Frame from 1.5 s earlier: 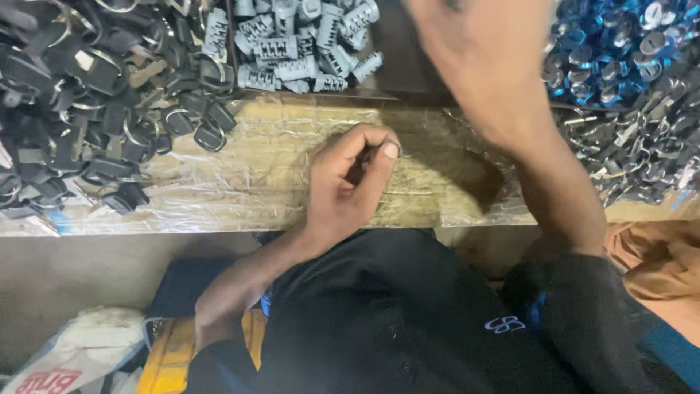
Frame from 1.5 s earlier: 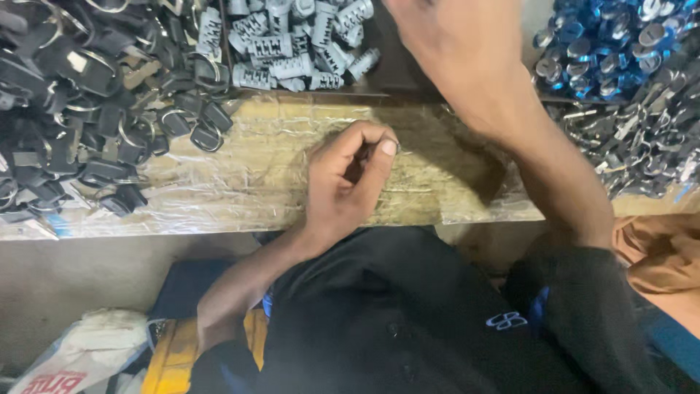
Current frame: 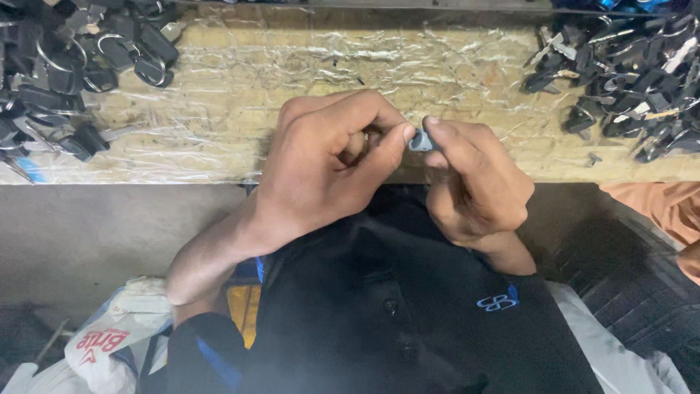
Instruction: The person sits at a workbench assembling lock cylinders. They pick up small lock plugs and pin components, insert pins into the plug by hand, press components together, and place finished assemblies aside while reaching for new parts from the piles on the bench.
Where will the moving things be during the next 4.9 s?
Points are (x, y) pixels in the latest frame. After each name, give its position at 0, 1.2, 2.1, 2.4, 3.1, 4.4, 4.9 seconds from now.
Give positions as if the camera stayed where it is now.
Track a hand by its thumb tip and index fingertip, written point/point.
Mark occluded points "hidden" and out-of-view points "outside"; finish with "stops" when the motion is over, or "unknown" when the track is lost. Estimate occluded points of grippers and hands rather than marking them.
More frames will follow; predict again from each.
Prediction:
grey slotted lock plug: (421, 140) (374, 121) (381, 93) (417, 152) (410, 146) (411, 144) (417, 100)
blue metal lock cap: hidden outside outside (426, 147) (426, 144) (420, 141) (420, 115)
pair of black-headed keys on a ring: hidden hidden hidden hidden hidden (441, 133) (452, 87)
left hand: (408, 133)/(397, 138) (371, 108)/(373, 100) (385, 101)/(381, 89) (420, 155)/(413, 147) (423, 148)/(425, 134) (424, 133)/(424, 115) (418, 129)/(440, 89)
right hand: (437, 144)/(437, 122) (414, 124)/(433, 73) outside (422, 159)/(436, 144) (484, 156)/(517, 134) (442, 148)/(460, 144) outside

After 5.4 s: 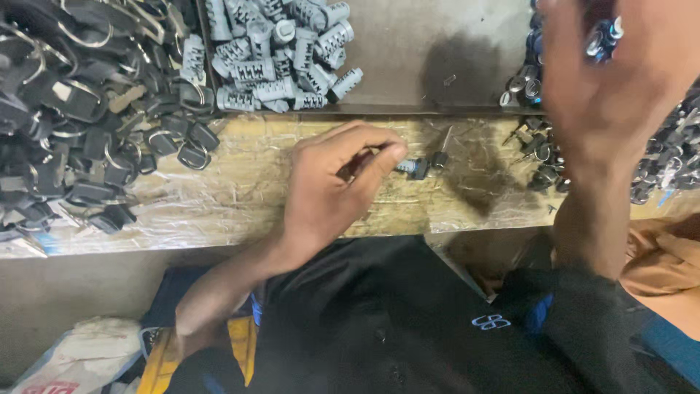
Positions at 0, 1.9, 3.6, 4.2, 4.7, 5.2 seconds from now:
left hand: (402, 159)/(404, 149) (379, 156)/(377, 156) (355, 153)/(361, 152) (402, 201)/(412, 199) (409, 190)/(414, 189) (348, 169)/(347, 168)
right hand: (569, 25)/(571, 29) outside outside (425, 198)/(443, 205) (428, 190)/(426, 186) (387, 95)/(379, 85)

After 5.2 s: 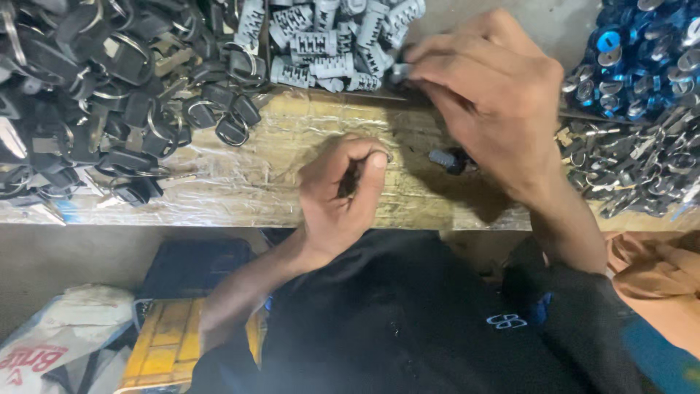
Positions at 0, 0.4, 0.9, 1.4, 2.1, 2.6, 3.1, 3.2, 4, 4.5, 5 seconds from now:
grey slotted lock plug: (400, 72) (486, 168) (491, 202) (481, 197) (450, 200) (425, 170) (424, 167) (444, 184) (423, 176) (410, 171) (421, 192)
blue metal lock cap: hidden hidden hidden hidden hidden (542, 40) (537, 68) (503, 146) (441, 161) (405, 169) (420, 184)
pair of black-headed keys on a ring: (462, 162) (462, 162) (462, 162) (462, 162) (462, 162) (462, 162) (462, 162) (462, 162) (462, 162) (466, 161) (474, 202)
left hand: (380, 158)/(380, 157) (440, 168)/(446, 178) (459, 192)/(460, 201) (470, 189)/(463, 190) (432, 192)/(426, 188) (417, 173)/(413, 162) (420, 171)/(413, 160) (433, 186)/(431, 178) (435, 234)/(442, 220) (409, 178)/(411, 162) (428, 199)/(430, 175)
right hand: (431, 83)/(428, 72) (482, 160)/(500, 141) (469, 199)/(480, 177) (467, 198)/(485, 178) (412, 212)/(450, 181) (554, 67)/(563, 50) (543, 91)/(549, 74) (505, 152)/(513, 136) (416, 241)/(441, 230) (458, 166)/(482, 143) (475, 190)/(471, 189)

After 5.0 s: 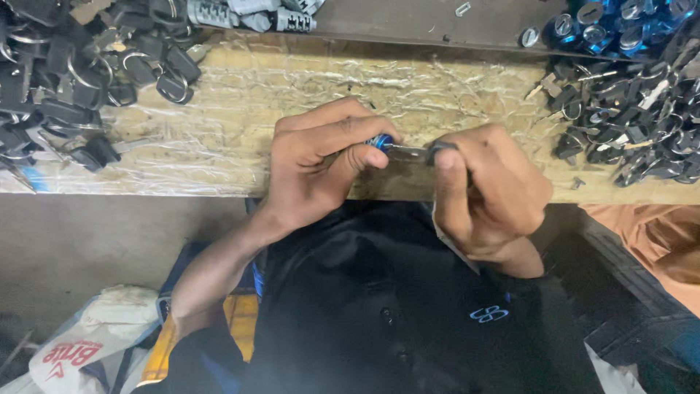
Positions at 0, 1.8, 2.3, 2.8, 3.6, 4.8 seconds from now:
left hand: (393, 158)/(394, 133) (417, 144)/(425, 146) (405, 136)/(402, 132) (397, 131)/(394, 136) (418, 155)/(419, 149) (375, 117)/(376, 122)

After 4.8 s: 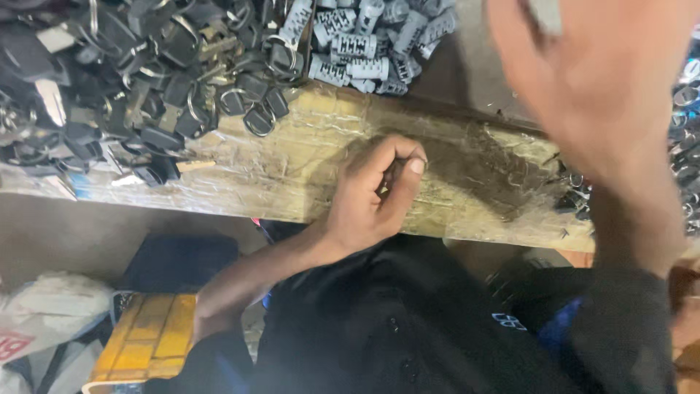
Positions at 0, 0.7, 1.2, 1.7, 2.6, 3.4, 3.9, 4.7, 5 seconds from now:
grey slotted lock plug: hidden hidden hidden hidden (483, 131) (459, 200) (456, 211) (460, 215) (420, 178)
left hand: (418, 164)/(418, 168) (440, 196)/(447, 198) (445, 183)/(446, 186) (417, 164)/(415, 164) (431, 158)/(438, 167) (457, 197)/(444, 202) (461, 206)/(447, 211) (465, 222)/(462, 206) (426, 179)/(427, 171)

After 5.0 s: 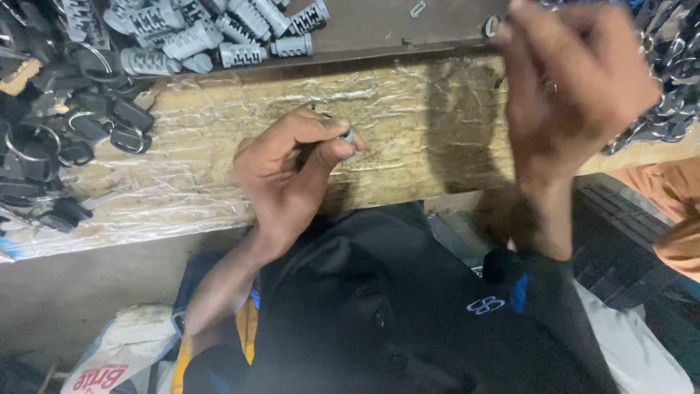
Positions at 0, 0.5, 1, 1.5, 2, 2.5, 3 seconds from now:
grey slotted lock plug: (348, 142) (366, 142) (351, 125) (382, 214) (399, 190) (352, 160) (345, 151)
blue metal lock cap: hidden outside (423, 98) (396, 201) (412, 191) (360, 158) (357, 150)
pair of black-headed keys on a ring: hidden hidden hidden hidden hidden (573, 108) (604, 132)
left hand: (356, 142)/(352, 132) (369, 143)/(361, 135) (356, 129)/(347, 121) (395, 199)/(382, 191) (419, 195)/(427, 188) (351, 158)/(362, 144) (361, 150)/(361, 134)
right hand: (478, 64)/(494, 50) (491, 9)/outside (474, 11)/outside (406, 195)/(408, 180) (403, 193)/(414, 188) (558, 108)/(601, 91) (620, 138)/(644, 124)

